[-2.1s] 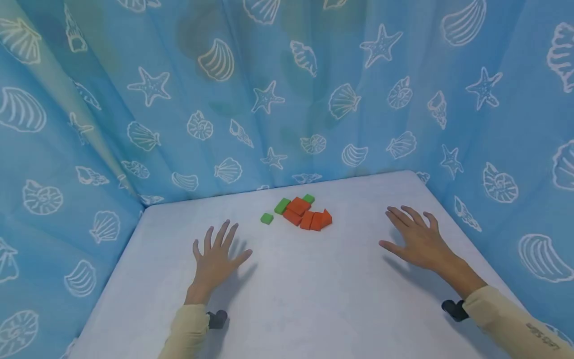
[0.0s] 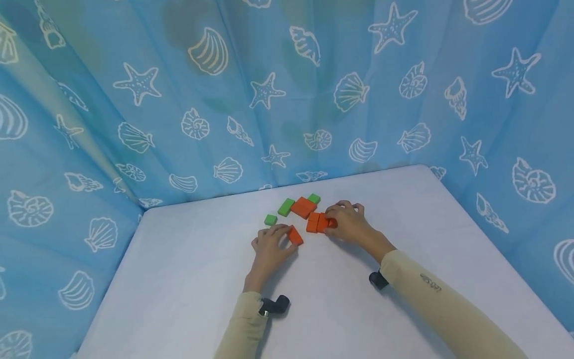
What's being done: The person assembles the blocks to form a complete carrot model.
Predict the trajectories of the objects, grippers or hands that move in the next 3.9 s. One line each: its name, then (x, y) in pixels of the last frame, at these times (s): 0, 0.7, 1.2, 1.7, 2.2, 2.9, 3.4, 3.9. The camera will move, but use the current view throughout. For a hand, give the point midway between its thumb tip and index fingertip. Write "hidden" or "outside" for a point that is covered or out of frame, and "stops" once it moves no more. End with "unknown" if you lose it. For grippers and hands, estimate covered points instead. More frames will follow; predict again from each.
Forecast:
orange rectangular block: (294, 235) (295, 258) stops
orange rectangular block: (322, 222) (323, 227) (324, 242) (314, 256) (307, 256) stops
left hand: (299, 233) (298, 256) stops
right hand: (328, 223) (328, 228) (329, 241) (320, 255) (312, 256) (313, 237) (312, 204) (310, 202)

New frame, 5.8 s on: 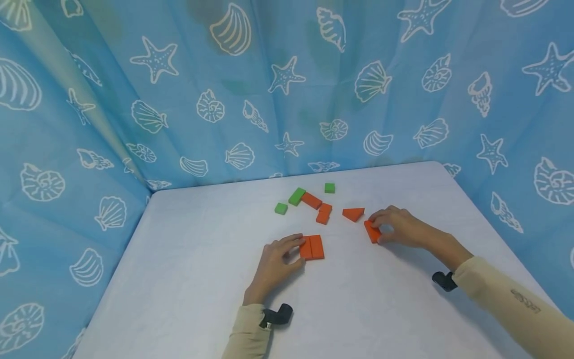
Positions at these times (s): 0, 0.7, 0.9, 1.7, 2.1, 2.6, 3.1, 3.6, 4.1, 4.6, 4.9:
orange rectangular block: (372, 231) (360, 240) (353, 243) (335, 246) (329, 246) stops
small orange square block: (322, 217) (322, 217) (322, 217) (322, 217) (322, 217) (322, 217) (323, 219) (329, 222) (326, 234) (322, 249) (317, 258)
right hand: (374, 233) (362, 242) (355, 245) (338, 249) (332, 249) (329, 239) (326, 219) (331, 222) (330, 234) (325, 248) (321, 256)

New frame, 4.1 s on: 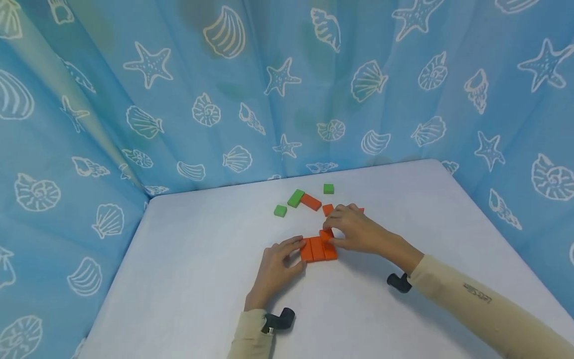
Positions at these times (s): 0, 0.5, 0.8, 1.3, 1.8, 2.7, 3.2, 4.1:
small orange square block: (326, 235) (322, 250) (317, 259) (316, 266) stops
small orange square block: (327, 209) (327, 209) (327, 209) (327, 209) (327, 209) (327, 209) (328, 210) (331, 226)
right hand: (329, 235) (325, 249) (321, 258) (318, 263) (319, 256) (331, 206) (331, 209) (333, 225)

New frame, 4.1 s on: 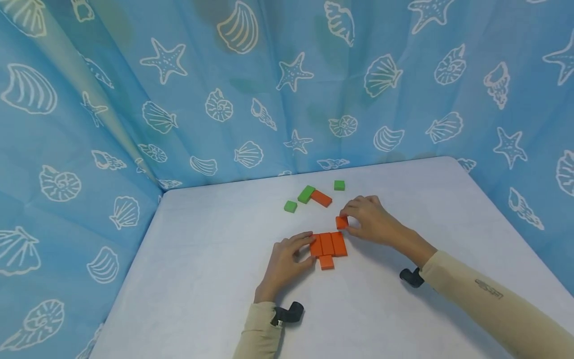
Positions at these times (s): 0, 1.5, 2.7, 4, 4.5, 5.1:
small orange square block: (342, 222) (340, 261) stops
orange rectangular block: (321, 198) (321, 198) (321, 198) (321, 199) (326, 205) (339, 221)
right hand: (344, 222) (343, 259) (349, 232) (323, 198) (327, 205) (341, 222)

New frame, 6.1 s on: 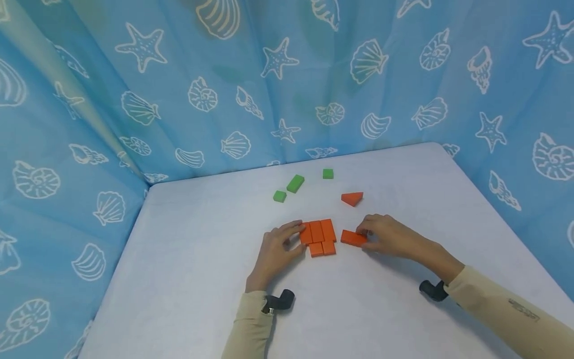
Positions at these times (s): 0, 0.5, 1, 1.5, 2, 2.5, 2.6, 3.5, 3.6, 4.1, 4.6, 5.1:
orange rectangular block: (353, 238) (352, 261) (337, 266) (327, 265) (323, 261) stops
orange triangular block: (352, 198) (352, 198) (352, 198) (352, 198) (352, 198) (352, 198) (352, 198) (351, 198) (351, 198) (348, 217) (340, 240) (332, 259)
right hand: (361, 240) (360, 260) (348, 264) (338, 262) (334, 261) (340, 240) (345, 227) (355, 199) (354, 200) (351, 219) (344, 241) (337, 256)

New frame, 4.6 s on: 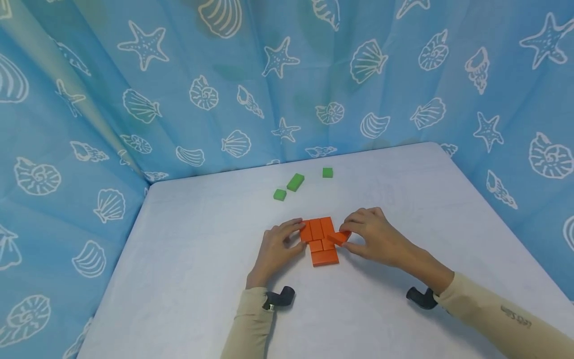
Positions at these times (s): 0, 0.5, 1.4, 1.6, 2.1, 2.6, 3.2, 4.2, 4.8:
orange triangular block: (340, 237) (332, 256) (326, 269) stops
green rectangular block: (295, 182) (295, 182) (295, 182) (295, 182) (295, 182) (295, 182) (295, 182) (306, 199) (312, 212)
right hand: (343, 238) (337, 253) (331, 266) (332, 266) (331, 265) (328, 227) (308, 180) (313, 198) (318, 213)

